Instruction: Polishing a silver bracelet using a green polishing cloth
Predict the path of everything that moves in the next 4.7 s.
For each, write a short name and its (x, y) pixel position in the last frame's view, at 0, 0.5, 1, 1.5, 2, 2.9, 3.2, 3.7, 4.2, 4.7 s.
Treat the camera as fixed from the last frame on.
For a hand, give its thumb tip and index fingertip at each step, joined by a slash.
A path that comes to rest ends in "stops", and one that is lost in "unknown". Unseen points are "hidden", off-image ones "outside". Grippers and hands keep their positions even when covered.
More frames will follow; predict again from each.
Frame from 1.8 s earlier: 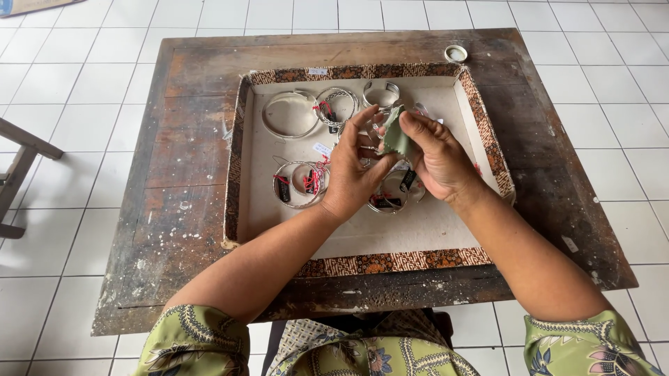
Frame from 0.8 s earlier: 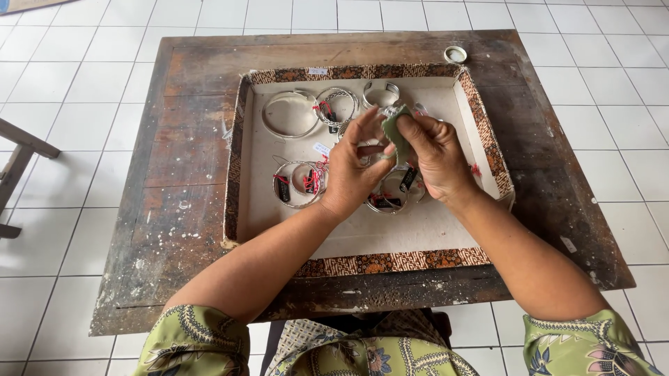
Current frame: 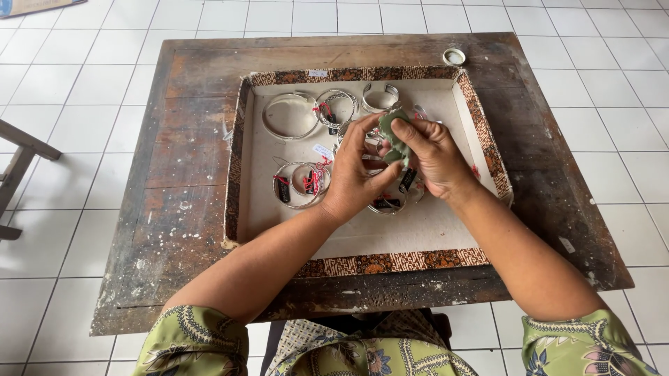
left hand: (403, 163)/(382, 115) (388, 153)/(377, 104) (385, 154)/(366, 102) (389, 158)/(378, 107) (387, 155)/(377, 102) (384, 148)/(371, 101) (393, 148)/(383, 108) (395, 149)/(383, 110) (385, 149)/(373, 104) (388, 155)/(374, 107)
right hand: (392, 120)/(386, 132) (393, 141)/(379, 135) (389, 134)/(379, 133) (391, 124)/(384, 136) (395, 131)/(385, 130) (381, 138)/(380, 137) (398, 131)/(389, 133) (396, 118)/(389, 135) (392, 130)/(378, 134) (395, 121)/(382, 139)

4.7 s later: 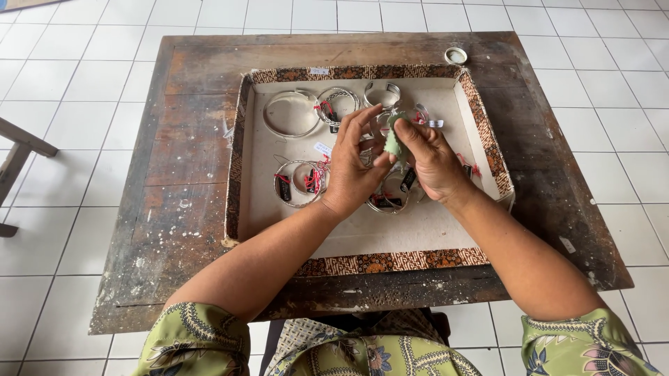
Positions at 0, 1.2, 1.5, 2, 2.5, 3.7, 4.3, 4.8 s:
engraved silver cuff bracelet: (384, 128) (381, 121) (375, 134) (377, 132) (377, 134) (374, 131) (373, 133) (373, 138)
right hand: (398, 119)/(384, 137) (392, 131)/(382, 149) (394, 124)/(382, 130) (393, 127)/(379, 133) (392, 123)/(382, 136) (394, 126)/(389, 137) (389, 131)/(384, 131) (386, 127)/(381, 136)

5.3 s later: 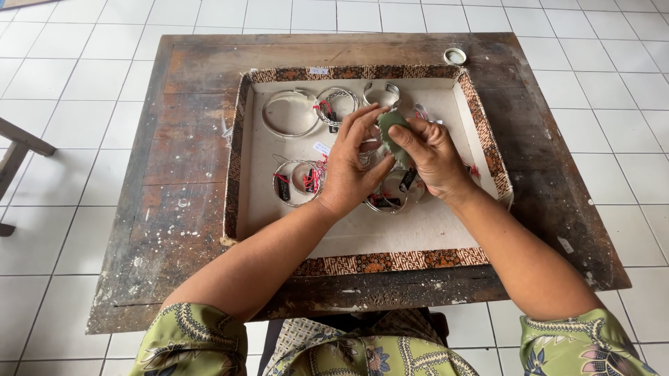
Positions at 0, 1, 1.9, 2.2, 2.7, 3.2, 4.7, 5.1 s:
green polishing cloth: (393, 134) (393, 121) (403, 124) (403, 124) (408, 114) (385, 134) (397, 153) (406, 147)
engraved silver cuff bracelet: (376, 136) (399, 132) (405, 136) (409, 137) (413, 129) (390, 147) (384, 131) (390, 136)
left hand: (397, 153)/(385, 107) (402, 153)/(404, 152) (399, 152)/(401, 158) (402, 156)/(405, 157) (397, 148)/(407, 158) (388, 145)/(396, 158) (380, 135)/(388, 111) (391, 137)/(393, 130)
right hand: (388, 130)/(387, 139) (406, 120)/(395, 113) (414, 119)/(404, 109) (413, 118)/(402, 113) (414, 112)/(404, 111) (393, 133)/(385, 123) (380, 140)/(390, 134) (391, 129)/(392, 124)

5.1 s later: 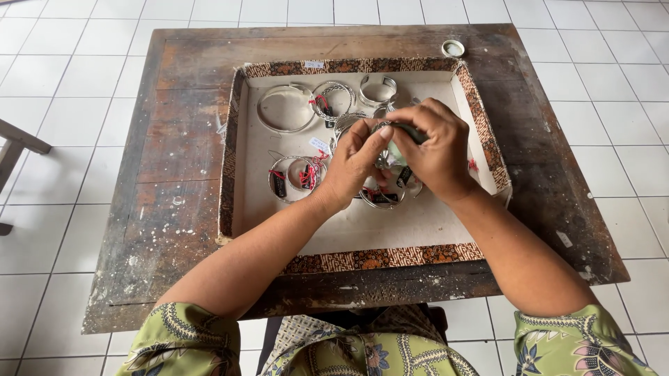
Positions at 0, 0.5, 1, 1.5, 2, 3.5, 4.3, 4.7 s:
green polishing cloth: (403, 141) (390, 127) (380, 138) (390, 139) (394, 132) (393, 132) (397, 133) (402, 135)
engraved silver cuff bracelet: (387, 129) (391, 134) (398, 142) (392, 128) (401, 117) (388, 132) (386, 135) (379, 124)
left hand: (388, 131)/(390, 124) (403, 145)/(396, 129) (415, 168)/(395, 118) (379, 124)/(388, 121) (398, 147)/(383, 115) (395, 152)/(383, 152) (393, 146)/(390, 146) (383, 139)/(378, 122)
right hand: (388, 122)/(389, 117) (390, 124)/(412, 129) (387, 127)/(402, 127) (398, 117)/(397, 134) (388, 116)/(391, 125) (379, 122)/(383, 118) (403, 117)/(403, 120) (406, 110)/(403, 113)

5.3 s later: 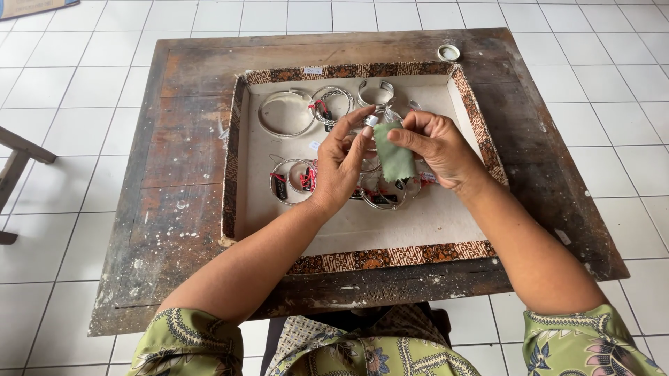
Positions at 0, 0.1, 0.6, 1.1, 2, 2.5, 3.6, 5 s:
green polishing cloth: (394, 150) (393, 150) (386, 163) (384, 163) (369, 169) (361, 170) (420, 115) (367, 153)
engraved silver cuff bracelet: (373, 122) (373, 121) (365, 124) (363, 131) (350, 157) (371, 171) (402, 124) (383, 142)
left hand: (368, 130)/(371, 109) (368, 132)/(369, 110) (366, 129)/(365, 109) (358, 143)/(369, 107) (366, 184)/(347, 126) (380, 196)/(364, 137) (370, 145)/(346, 99) (388, 175)/(381, 121)
right hand: (388, 134)/(397, 140) (387, 136)/(396, 140) (377, 151)/(384, 146) (382, 151)/(388, 158) (374, 160)/(380, 148) (362, 158)/(372, 153) (416, 110)/(412, 113) (365, 152)/(375, 141)

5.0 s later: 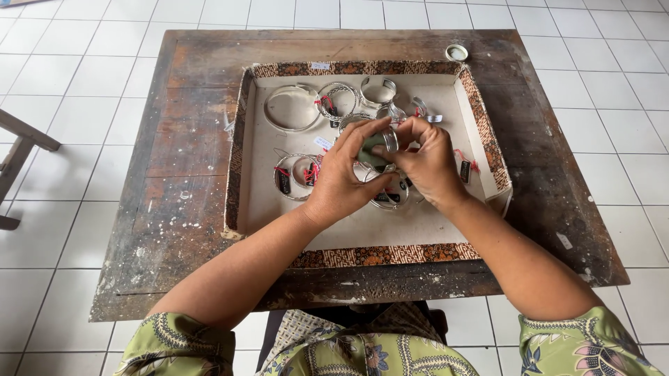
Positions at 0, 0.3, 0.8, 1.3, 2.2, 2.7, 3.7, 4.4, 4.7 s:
green polishing cloth: (372, 151) (378, 149) (375, 151) (382, 144) (379, 145) (376, 164) (380, 145) (367, 164) (375, 146)
engraved silver cuff bracelet: (389, 141) (390, 156) (392, 145) (389, 155) (394, 155) (398, 155) (389, 154) (363, 123) (367, 125)
left hand: (393, 173)/(388, 119) (399, 180)/(387, 136) (396, 174)/(388, 123) (399, 181)/(388, 137) (406, 185)/(390, 123) (400, 171)/(408, 131) (394, 170)/(376, 130) (355, 126)/(362, 106) (371, 138)/(367, 111)
right hand: (371, 150)/(381, 140) (384, 138)/(403, 138) (380, 145)/(393, 138) (394, 138)/(394, 117) (383, 139)/(387, 114) (374, 150)/(380, 133) (386, 134)/(377, 121) (366, 157)/(369, 153) (379, 140)/(380, 144)

